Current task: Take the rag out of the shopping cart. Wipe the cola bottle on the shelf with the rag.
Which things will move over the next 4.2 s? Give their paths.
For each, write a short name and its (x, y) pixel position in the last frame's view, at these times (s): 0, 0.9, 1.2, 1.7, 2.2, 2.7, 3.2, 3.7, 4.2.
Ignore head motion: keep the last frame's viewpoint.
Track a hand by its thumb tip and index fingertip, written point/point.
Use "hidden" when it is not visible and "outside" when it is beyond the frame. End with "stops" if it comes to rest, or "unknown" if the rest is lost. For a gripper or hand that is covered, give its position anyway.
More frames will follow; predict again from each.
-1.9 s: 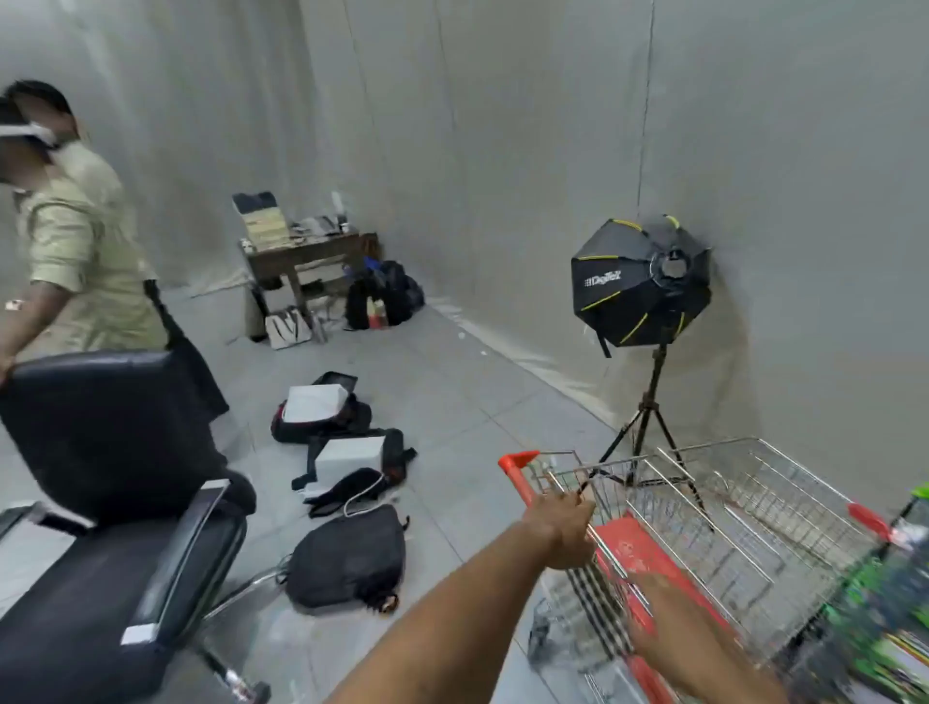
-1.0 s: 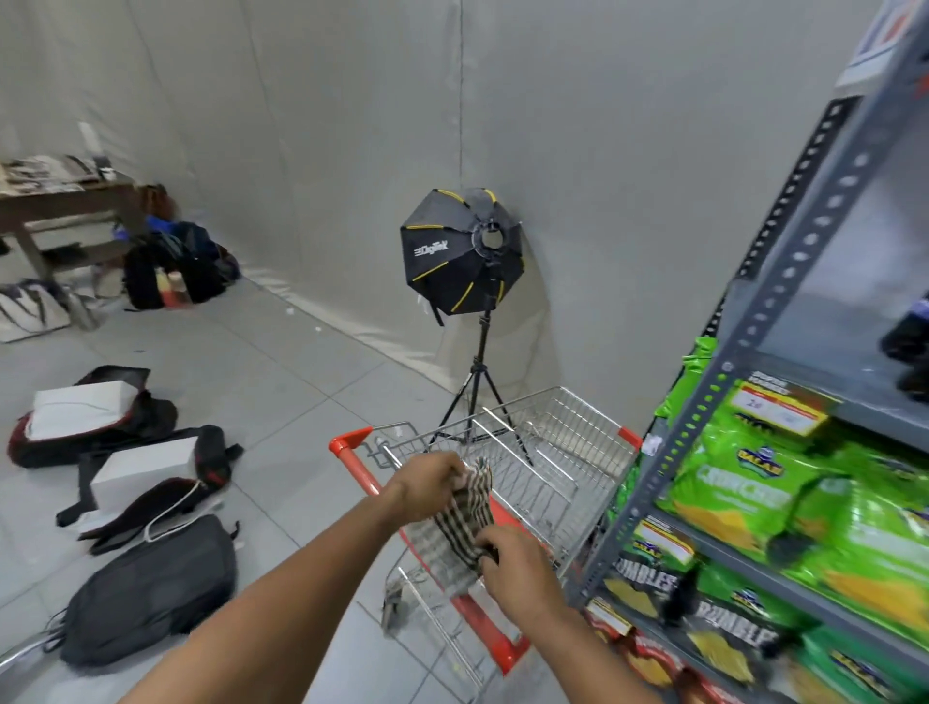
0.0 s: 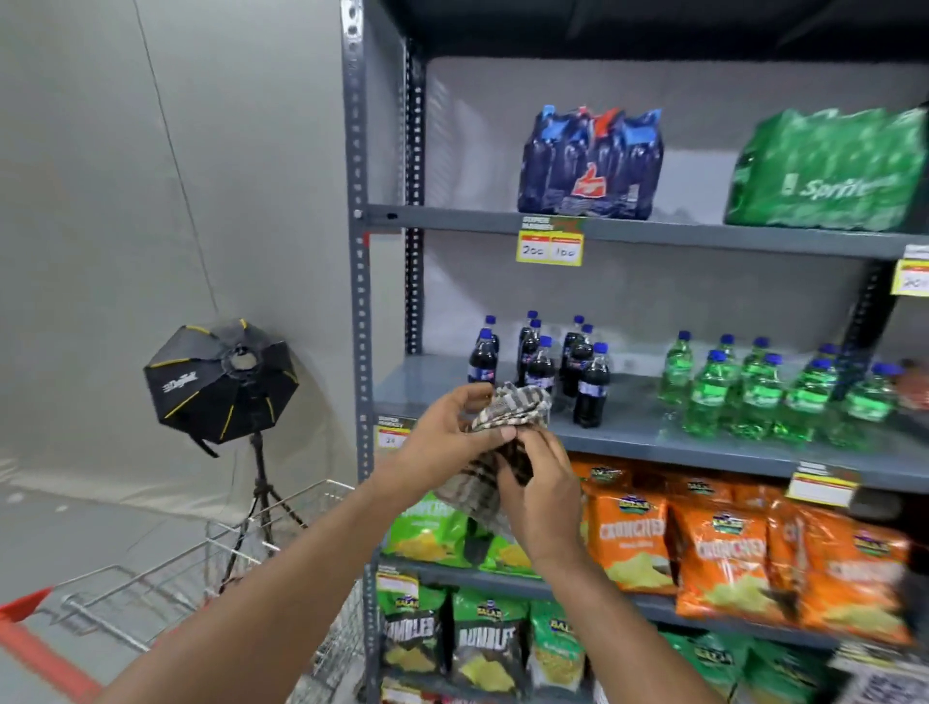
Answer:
checkered cloth rag: (493, 453) (503, 404) (479, 400) (469, 410) (470, 387) (470, 394) (470, 411) (468, 402) (467, 391)
left hand: (510, 433)/(498, 396) (474, 335)/(480, 332) (468, 321)/(472, 316) (492, 342)/(501, 334) (494, 335)/(503, 340) stops
right hand: (502, 461)/(507, 432) (519, 394)/(521, 377) (493, 395)/(493, 381) (477, 403)/(476, 399) (481, 367)/(479, 365) (481, 378)/(481, 371) (482, 399)/(480, 393) (482, 388)/(479, 381) (480, 373)/(477, 367)

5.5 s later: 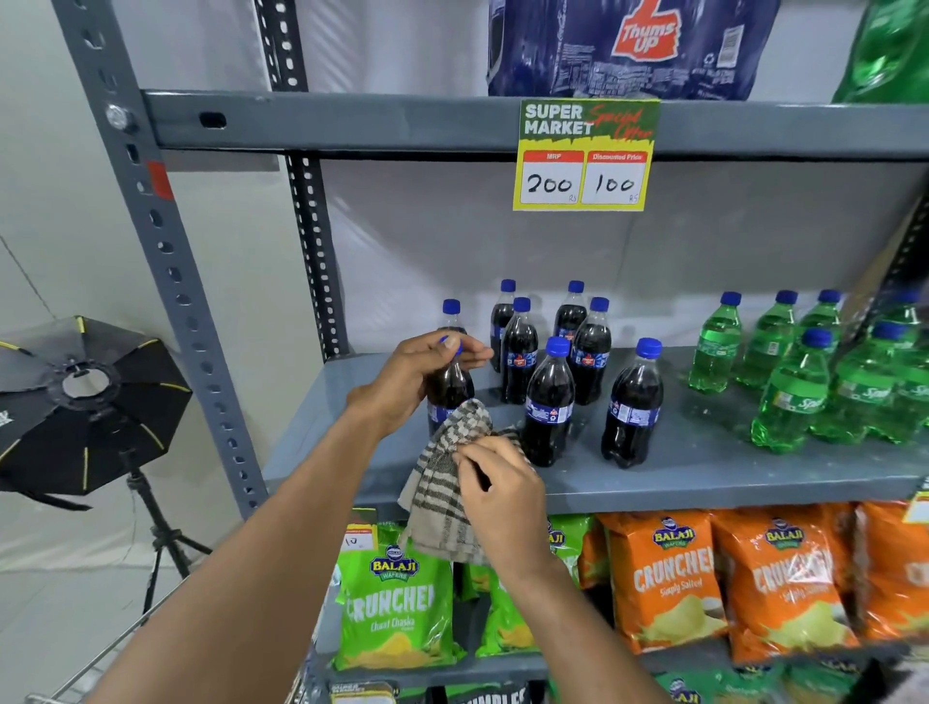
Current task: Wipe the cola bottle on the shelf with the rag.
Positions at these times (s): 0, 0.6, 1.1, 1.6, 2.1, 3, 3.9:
checkered cloth rag: (447, 485) (645, 559) (689, 451) (642, 439) (632, 483) (642, 443) (640, 445)
left hand: (457, 342)/(482, 349) (532, 280)/(541, 240) (669, 320)/(674, 290) (653, 336)/(664, 329) (649, 338)/(662, 334) (656, 337)/(678, 337) (652, 337)/(673, 340)
right hand: (467, 459)/(462, 450) (681, 495)/(687, 479) (708, 421)/(712, 404) (648, 400)/(650, 384) (644, 451)/(644, 445) (658, 391)/(656, 380) (654, 396)/(654, 387)

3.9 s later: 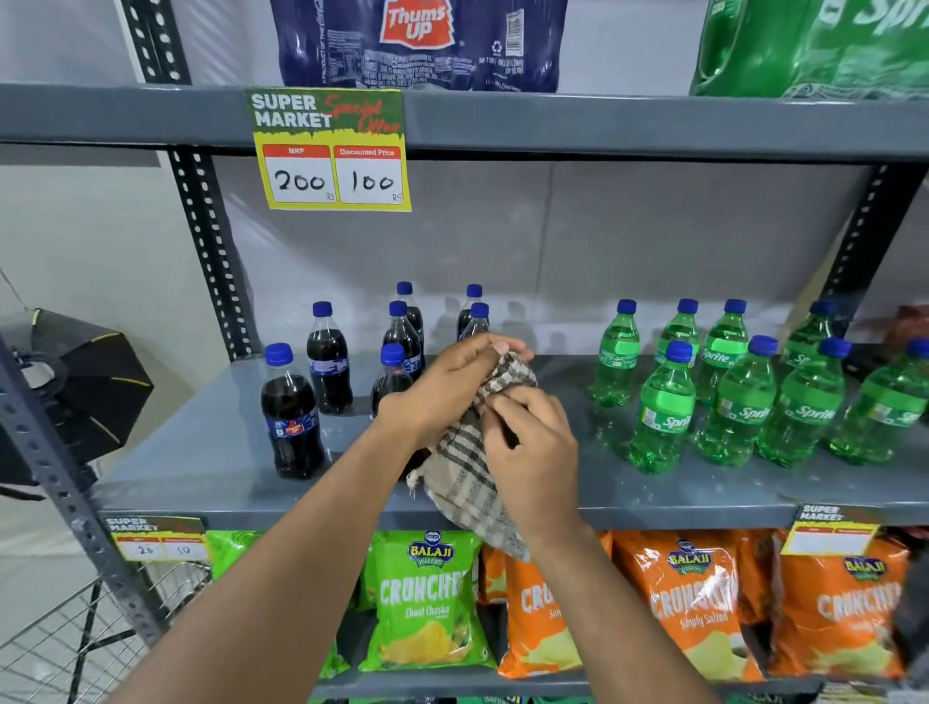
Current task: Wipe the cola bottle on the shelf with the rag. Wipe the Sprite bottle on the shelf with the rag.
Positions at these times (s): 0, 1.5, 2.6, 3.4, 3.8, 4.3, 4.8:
checkered cloth rag: (470, 462) (487, 503) (679, 471) (658, 476) (649, 501) (645, 505) (657, 472)
left hand: (497, 347)/(524, 350) (504, 348)/(525, 337) (694, 359)/(709, 334) (698, 351)/(716, 331) stops
right hand: (492, 410)/(492, 401) (502, 480)/(494, 477) (701, 429)/(702, 415) (681, 424)/(691, 393) (680, 461)/(685, 435) (679, 461)/(681, 437) (685, 420)/(691, 393)

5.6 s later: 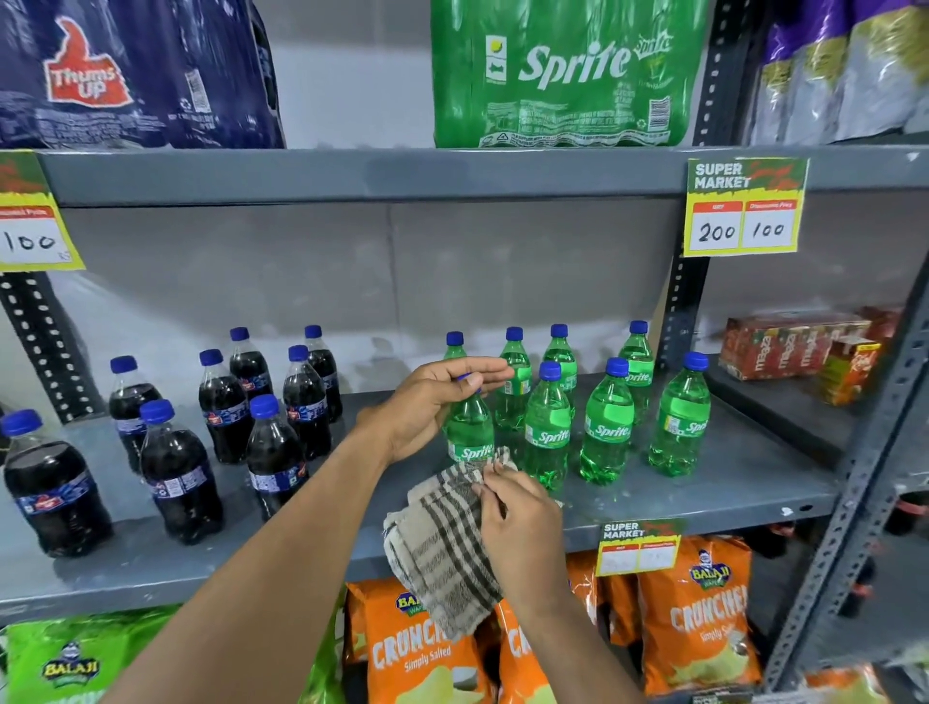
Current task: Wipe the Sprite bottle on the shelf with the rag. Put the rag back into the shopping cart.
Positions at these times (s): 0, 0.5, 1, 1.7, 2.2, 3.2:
checkered cloth rag: (443, 543) (460, 542) (459, 543) outside hidden outside
left hand: (478, 384)/(503, 366) (486, 378)/(504, 352) (465, 422)/(476, 364) outside unknown
right hand: (484, 490)/(481, 469) (500, 490)/(506, 458) (508, 462)/(516, 440) outside outside outside

